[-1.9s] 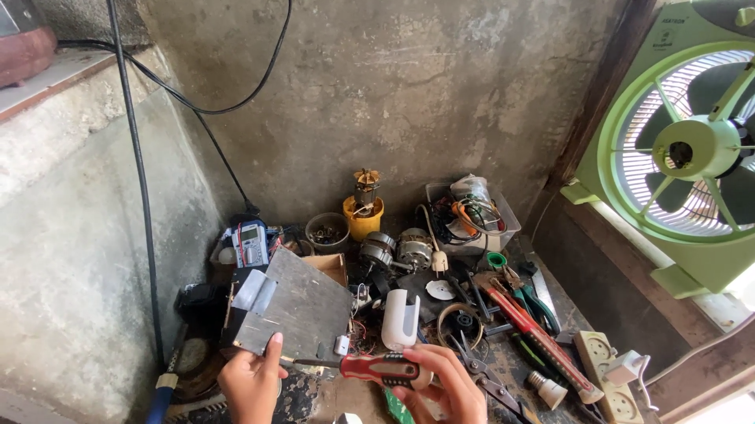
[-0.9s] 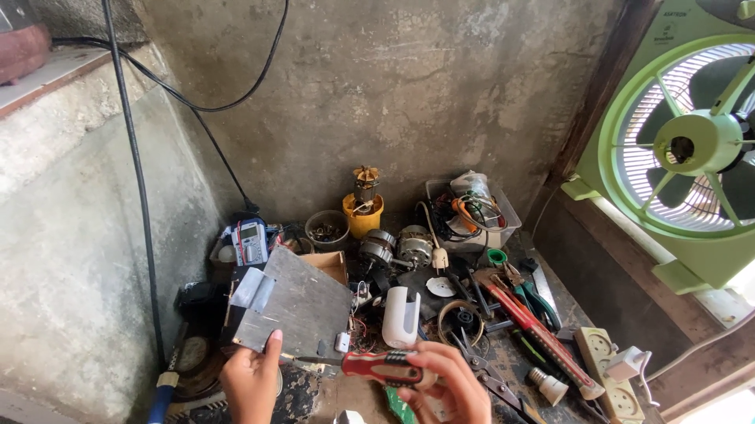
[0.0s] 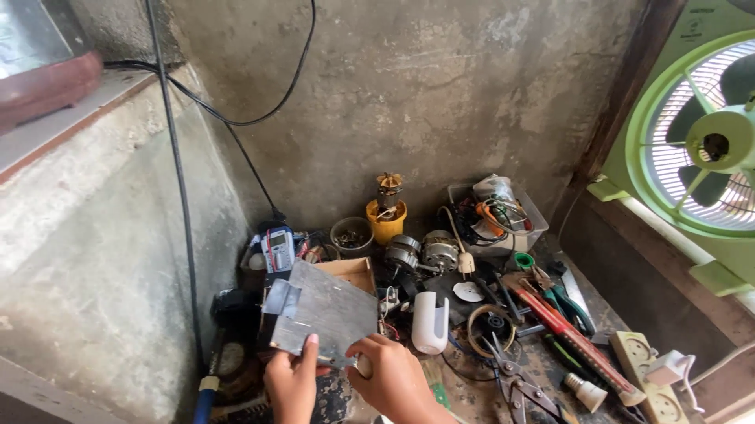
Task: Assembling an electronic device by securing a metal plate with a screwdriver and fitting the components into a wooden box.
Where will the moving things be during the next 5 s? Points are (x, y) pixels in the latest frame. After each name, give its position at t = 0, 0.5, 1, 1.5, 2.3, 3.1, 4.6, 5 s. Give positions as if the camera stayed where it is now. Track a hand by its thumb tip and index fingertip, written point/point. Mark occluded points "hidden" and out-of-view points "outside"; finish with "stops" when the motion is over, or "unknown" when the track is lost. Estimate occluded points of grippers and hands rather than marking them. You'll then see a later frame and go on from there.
gray metal plate: (327, 313) (338, 306) (343, 303) (342, 305) (335, 312) (337, 311) (327, 319) (327, 314)
red-handled screwdriver: (362, 366) (357, 359) (410, 380) (414, 376) (388, 374) (378, 372) (469, 403) (491, 408)
left hand: (312, 342)/(314, 351) (326, 342)/(324, 362) (332, 344)/(320, 368) (324, 340)/(315, 360) (321, 344)/(319, 351) (324, 343)/(323, 347) (324, 343)/(323, 376) (339, 362)/(332, 361)
right hand: (354, 376)/(352, 361) (343, 369)/(343, 366) (343, 368)/(352, 364) (361, 365)/(359, 354) (378, 379)/(379, 373) (370, 380)/(365, 374) (464, 419)/(454, 389) outside/(487, 404)

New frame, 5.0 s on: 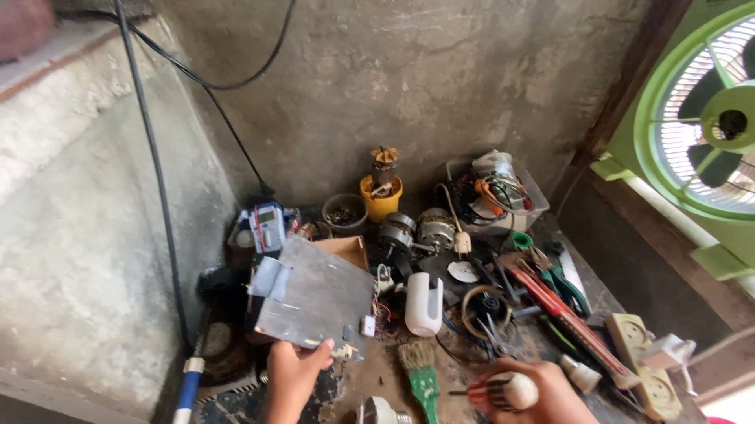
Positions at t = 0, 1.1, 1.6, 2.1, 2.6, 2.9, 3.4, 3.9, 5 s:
red-handled screwdriver: (486, 392) (412, 365) (411, 380) (412, 367) (413, 362) (413, 371) (410, 371) (408, 368) (407, 376)
left hand: (329, 346)/(322, 344) (334, 345)/(332, 367) (332, 347)/(330, 345) (328, 344)/(325, 344) stops
right hand: (500, 417)/(482, 388) (427, 391)/(454, 351) (430, 378)/(455, 393) (445, 394)/(469, 354) (468, 403)/(475, 349) (464, 395)/(476, 385) (463, 411)/(473, 365) (464, 413)/(464, 356) (460, 416)/(470, 384)

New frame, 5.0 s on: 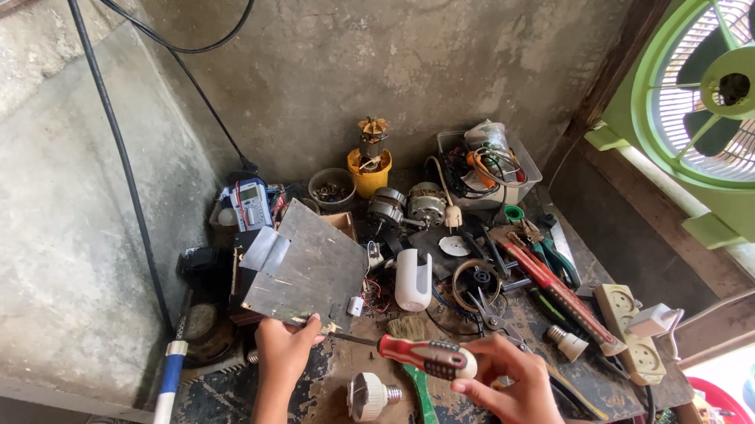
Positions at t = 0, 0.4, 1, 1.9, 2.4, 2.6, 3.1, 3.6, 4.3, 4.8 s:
red-handled screwdriver: (398, 350) (399, 349) (396, 353) (423, 344) (415, 347) (425, 348) (410, 357) (403, 360) (403, 367) (396, 387)
right hand: (451, 387)/(461, 355) (459, 380)/(461, 355) (444, 391)/(463, 348) (439, 365)/(430, 332) (438, 362)/(436, 340) (449, 373)/(444, 349) (440, 388)/(429, 360) (433, 384)/(422, 362) (424, 394)/(432, 369) (402, 384)/(403, 388)

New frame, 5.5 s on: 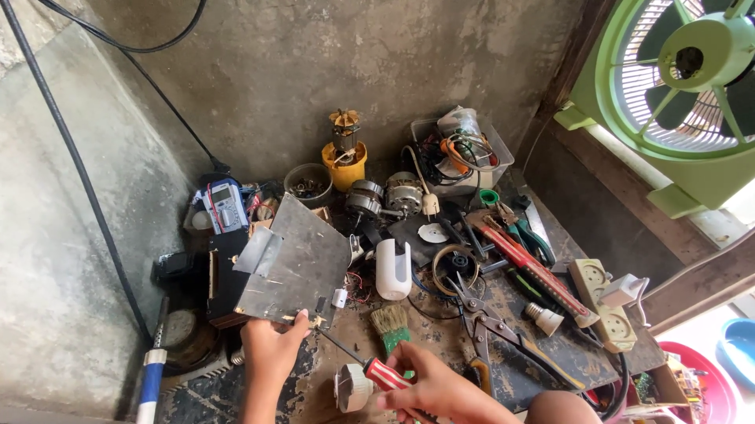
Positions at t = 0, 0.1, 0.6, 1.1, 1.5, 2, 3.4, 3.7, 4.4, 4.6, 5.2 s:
red-handled screwdriver: (380, 373) (381, 373) (380, 372) (378, 371) (398, 347) (397, 348) (387, 364) (374, 372) (390, 354) stops
right hand: (381, 402)/(391, 378) (388, 395)/(394, 379) (384, 398)/(390, 372) (391, 376)/(378, 386) (397, 366)/(391, 354) (390, 367)/(387, 362) (400, 382)/(384, 356) (389, 394)/(369, 366) (425, 386)/(407, 355) (421, 386)/(405, 354) (418, 381)/(404, 353)

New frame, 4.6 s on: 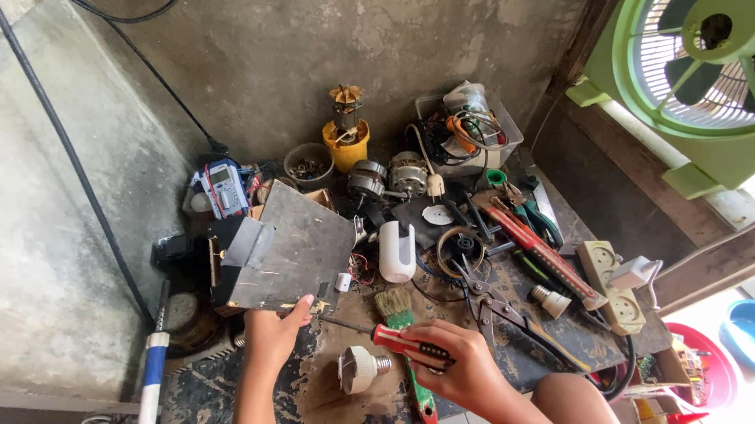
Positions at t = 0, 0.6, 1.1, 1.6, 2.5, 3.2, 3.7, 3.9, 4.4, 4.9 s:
red-handled screwdriver: (389, 338) (389, 335) (387, 336) (387, 340) (385, 332) (388, 320) stops
left hand: (308, 302)/(298, 292) (306, 301)/(296, 297) (304, 301)/(294, 296) (304, 300)/(294, 297) (301, 300)/(290, 295) (300, 301)/(290, 297) (303, 299)/(294, 302) (304, 301)/(295, 308) (301, 300)/(291, 296) (302, 299)/(292, 294)
right hand: (423, 370)/(407, 338) (419, 365)/(405, 337) (415, 365)/(404, 337) (415, 345)/(416, 345) (420, 341)/(408, 330) (423, 350)/(423, 311) (433, 337)/(433, 296) (437, 355)/(436, 319) (448, 334)/(438, 315) (452, 345)/(446, 316)

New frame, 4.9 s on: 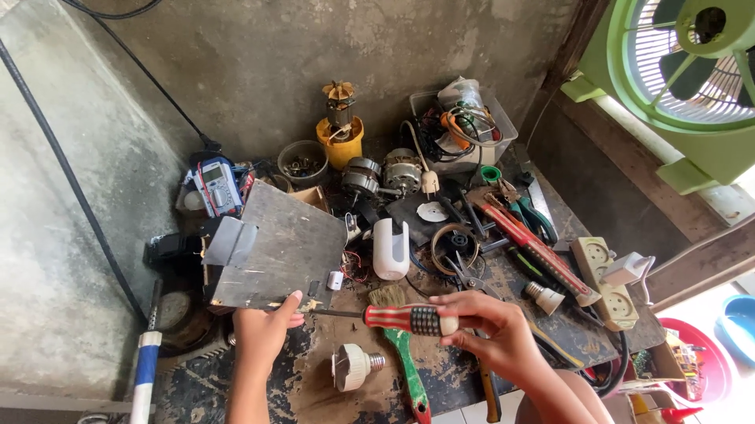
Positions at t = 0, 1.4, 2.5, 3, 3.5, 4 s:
right hand: (446, 342)/(439, 314) (444, 350)/(433, 307) (441, 345)/(418, 327) (426, 324)/(422, 293) (430, 342)/(423, 311) (412, 345)/(414, 309)

